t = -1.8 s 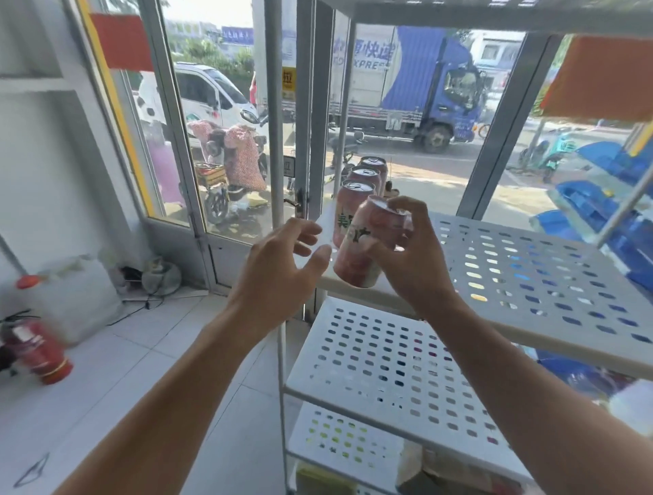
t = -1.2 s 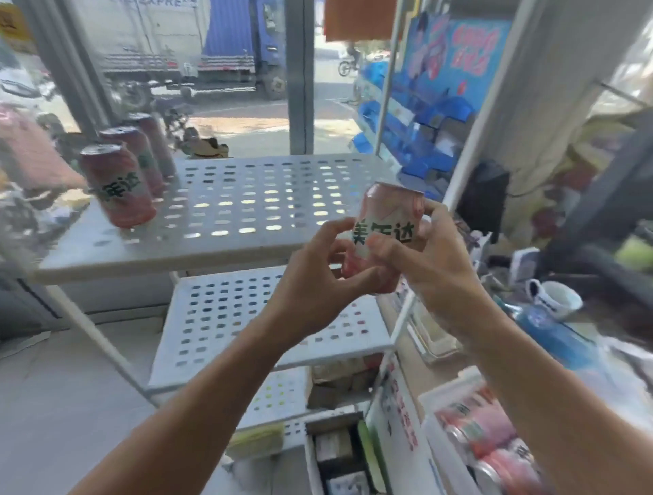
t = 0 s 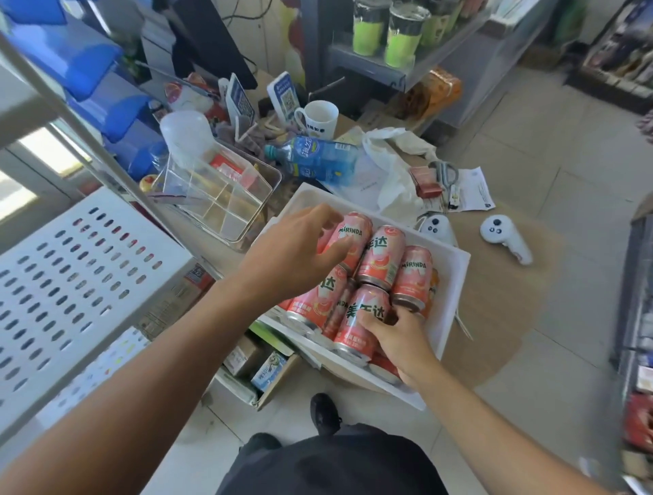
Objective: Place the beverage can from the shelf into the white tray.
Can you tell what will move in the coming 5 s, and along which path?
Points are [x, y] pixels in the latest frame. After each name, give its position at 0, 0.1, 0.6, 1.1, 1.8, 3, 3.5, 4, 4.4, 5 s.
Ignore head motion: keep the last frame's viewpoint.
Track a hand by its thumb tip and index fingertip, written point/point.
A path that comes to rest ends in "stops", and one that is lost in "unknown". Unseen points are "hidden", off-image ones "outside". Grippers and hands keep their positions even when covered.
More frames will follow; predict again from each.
pink Mirinda can: hidden hidden hidden hidden hidden [36, 166] [379, 286] [398, 340] [398, 341] [390, 350]
left hand: [353, 237]/[344, 217] [351, 239]/[343, 219] [321, 230]/[314, 214] outside unknown
right hand: [358, 313]/[370, 305] [360, 316]/[368, 312] [351, 275]/[358, 262] outside unknown

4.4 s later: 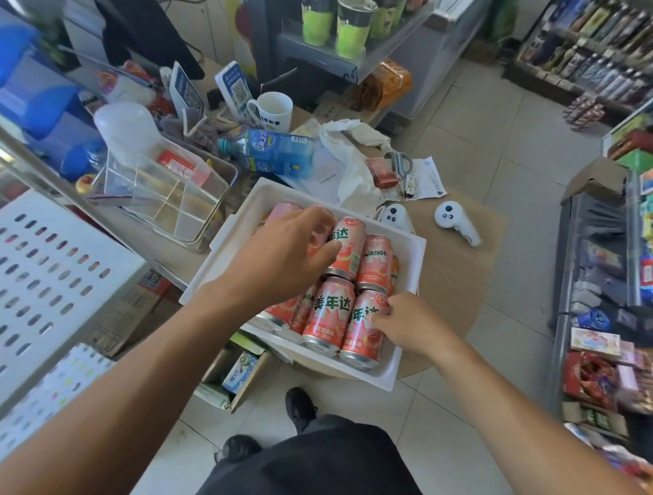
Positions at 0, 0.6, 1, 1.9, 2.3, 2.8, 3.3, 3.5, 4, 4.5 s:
pink Mirinda can: hidden hidden hidden hidden hidden outside [248, 135] [331, 195] [312, 288] [311, 298]
left hand: [340, 239]/[336, 222] [56, 176]/[58, 157] unknown
right hand: [369, 317]/[379, 321] [103, 190]/[117, 148] unknown

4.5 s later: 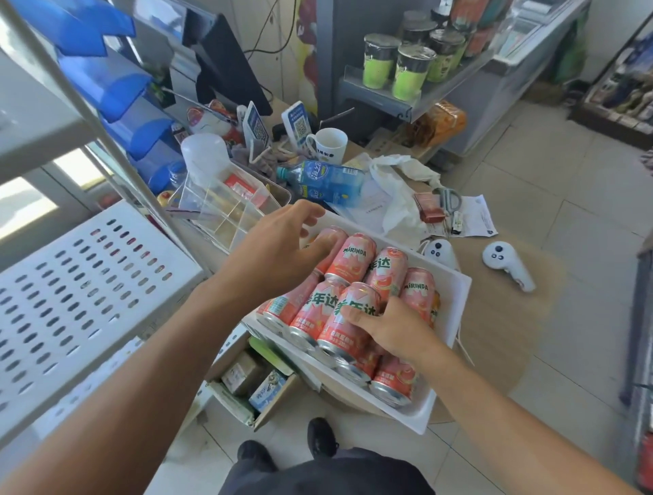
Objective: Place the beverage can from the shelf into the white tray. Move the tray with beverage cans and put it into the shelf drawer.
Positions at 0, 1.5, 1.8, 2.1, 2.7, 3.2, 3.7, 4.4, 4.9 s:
pink Mirinda can: outside outside outside outside outside [307, 185] [411, 318] [402, 325] [402, 325]
left hand: [337, 232]/[326, 208] outside outside outside outside [248, 217]/[241, 187] [366, 261]/[360, 253] [281, 249]/[279, 247] [284, 237]/[285, 238]
right hand: [340, 307]/[363, 304] outside unknown

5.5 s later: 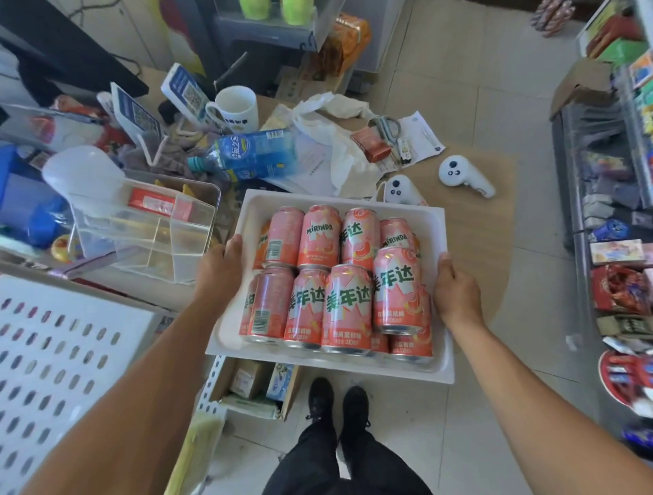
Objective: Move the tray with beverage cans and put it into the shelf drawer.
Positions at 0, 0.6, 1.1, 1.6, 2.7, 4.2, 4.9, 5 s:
white plastic tray: [337, 284] [345, 285] [440, 253] [613, 223] outside outside outside outside
left hand: [234, 234]/[239, 261] [235, 230]/[237, 267] [336, 169]/[327, 210] [538, 141]/[520, 178] outside/[618, 3] outside outside outside
right hand: [448, 251]/[430, 280] [465, 256]/[453, 295] [631, 238]/[599, 279] outside outside outside outside outside

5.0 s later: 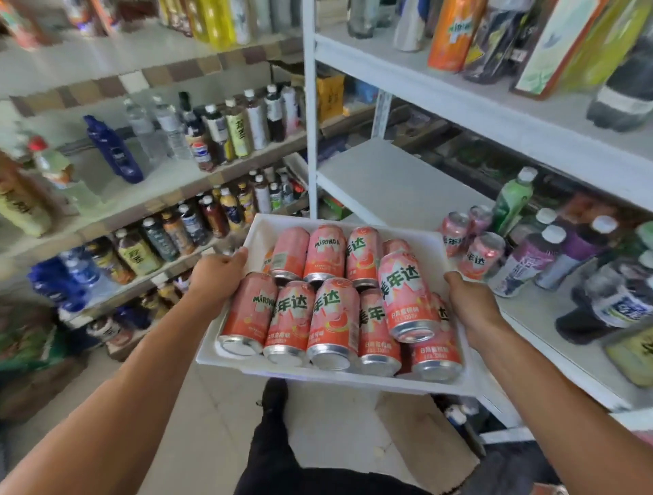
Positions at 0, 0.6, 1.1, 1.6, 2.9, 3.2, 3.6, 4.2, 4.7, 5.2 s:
white plastic tray: [344, 302] [350, 195] [375, 191] [378, 195] [378, 182] [382, 178] [386, 176] stops
left hand: [246, 247]/[245, 273] [299, 131]/[297, 141] [328, 136]/[328, 146] [334, 141]/[333, 151] [323, 141]/[321, 157] [328, 136]/[325, 153] [332, 135]/[329, 153] [330, 136]/[328, 150] [329, 137]/[327, 153] [329, 135]/[326, 137]
right hand: [449, 271]/[440, 287] [418, 191]/[408, 196] [428, 190]/[421, 199] [429, 192]/[420, 204] [415, 201]/[397, 210] [421, 196]/[404, 203] [426, 194]/[408, 202] [422, 203]/[407, 207] [421, 204]/[407, 210] [424, 193]/[428, 204]

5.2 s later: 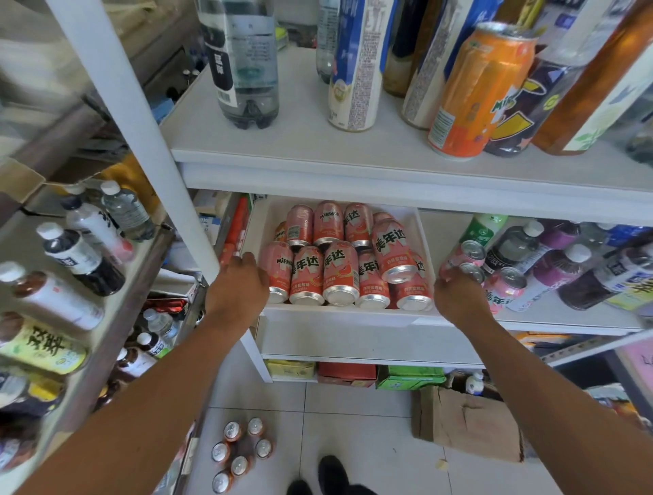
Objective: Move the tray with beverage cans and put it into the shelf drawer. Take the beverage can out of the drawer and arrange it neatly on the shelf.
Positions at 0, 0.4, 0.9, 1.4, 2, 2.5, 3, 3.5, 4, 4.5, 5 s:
pink Mirinda can: [393, 252] [391, 251] [365, 255] outside hidden hidden hidden hidden hidden hidden hidden
left hand: [259, 269]/[250, 271] [287, 272]/[276, 265] [251, 282]/[237, 270] outside unknown
right hand: [444, 277]/[444, 282] [385, 235]/[402, 224] [340, 274]/[359, 242] outside unknown

